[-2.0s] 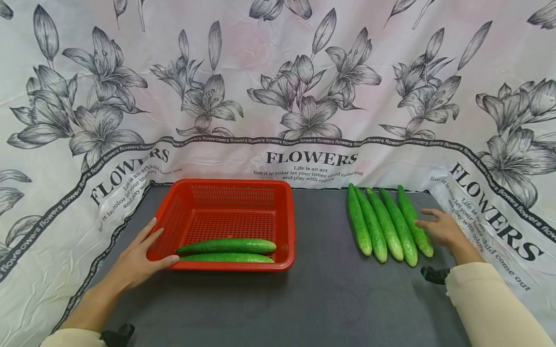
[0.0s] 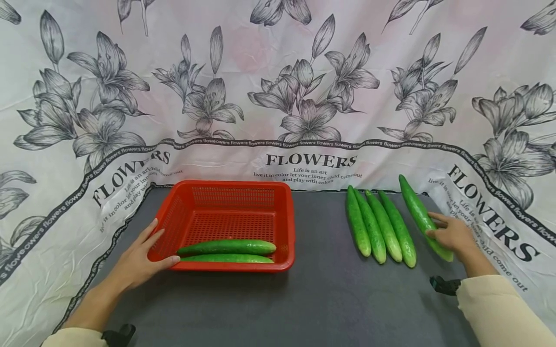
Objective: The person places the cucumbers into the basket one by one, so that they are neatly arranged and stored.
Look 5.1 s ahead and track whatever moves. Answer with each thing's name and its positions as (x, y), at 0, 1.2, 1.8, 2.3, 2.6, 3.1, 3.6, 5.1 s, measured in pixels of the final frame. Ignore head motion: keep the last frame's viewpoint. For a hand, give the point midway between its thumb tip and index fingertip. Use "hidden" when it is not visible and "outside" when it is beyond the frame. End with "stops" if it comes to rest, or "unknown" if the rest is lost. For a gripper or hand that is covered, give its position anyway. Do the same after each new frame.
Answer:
green cucumber: (422, 218) (401, 200) (374, 190) (345, 185) (326, 183) (295, 180) (261, 181) (223, 202)
right hand: (430, 222) (412, 207) (392, 200) (368, 195) (351, 193) (319, 187) (288, 189) (244, 206)

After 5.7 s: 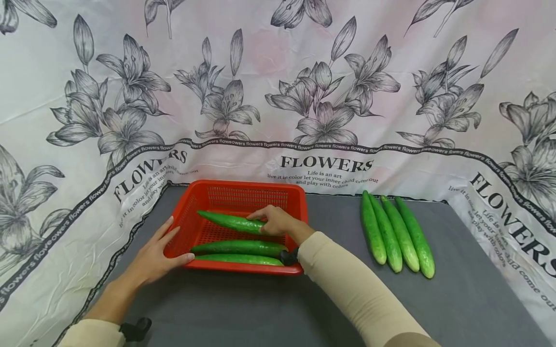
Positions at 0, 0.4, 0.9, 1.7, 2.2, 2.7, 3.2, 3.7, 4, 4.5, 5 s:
right hand: (258, 225) (261, 231) (261, 234) (258, 226) (253, 203) (263, 194) (285, 187) (326, 188) (348, 192) (381, 197) (405, 201)

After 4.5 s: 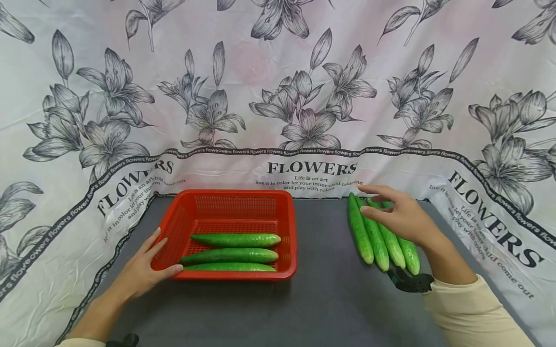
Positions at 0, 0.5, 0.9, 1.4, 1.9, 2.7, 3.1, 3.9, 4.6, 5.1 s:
green cucumber: (407, 246) (407, 246) (407, 246) (407, 246) (407, 246) (400, 234) (400, 234) (407, 230) (405, 219) (398, 210)
right hand: (362, 197) (385, 201) (397, 204) (404, 211) (405, 221) (406, 229) (405, 230) (414, 229) (414, 220) (407, 209)

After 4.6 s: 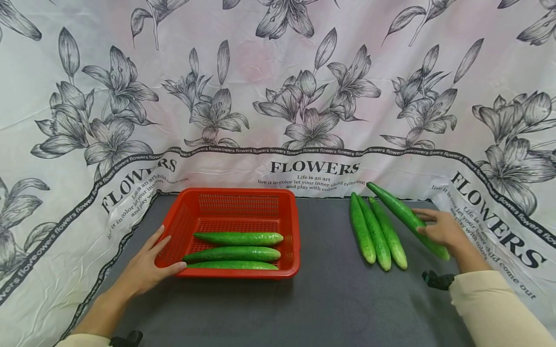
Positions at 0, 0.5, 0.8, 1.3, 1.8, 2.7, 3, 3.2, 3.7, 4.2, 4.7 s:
green cucumber: (410, 219) (403, 209) (391, 201) (374, 194) (353, 188) (301, 180) (281, 179) (271, 180) (247, 183) (232, 189) (229, 199)
right hand: (416, 220) (410, 209) (404, 203) (392, 199) (375, 191) (325, 183) (307, 182) (296, 182) (273, 186) (257, 192) (249, 201)

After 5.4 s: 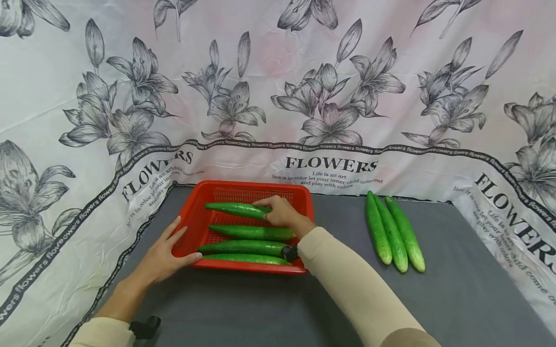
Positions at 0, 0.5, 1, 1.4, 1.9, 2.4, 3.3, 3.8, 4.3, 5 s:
green cucumber: (248, 210) (250, 219) (250, 223) stops
right hand: (263, 210) (265, 217) (266, 220) (267, 219) (261, 214) (257, 200) (281, 191) (306, 192) (339, 187) (382, 186)

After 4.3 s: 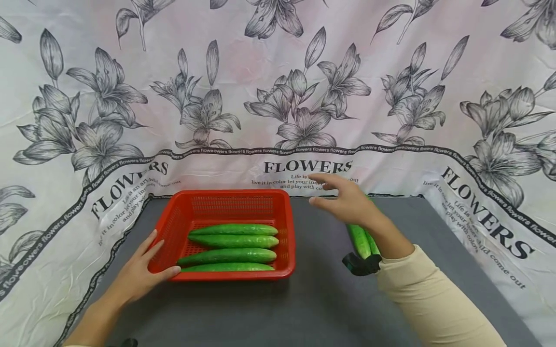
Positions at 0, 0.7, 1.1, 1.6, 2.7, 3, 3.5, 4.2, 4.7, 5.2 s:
green cucumber: (382, 229) (382, 229) (382, 229) (382, 229) (382, 229) (382, 229) (383, 229) (384, 229) (389, 225) (393, 220)
right hand: (312, 188) (353, 185) (371, 191) (385, 196) (391, 216) (389, 220) (387, 224) (388, 226) (393, 224) (400, 221)

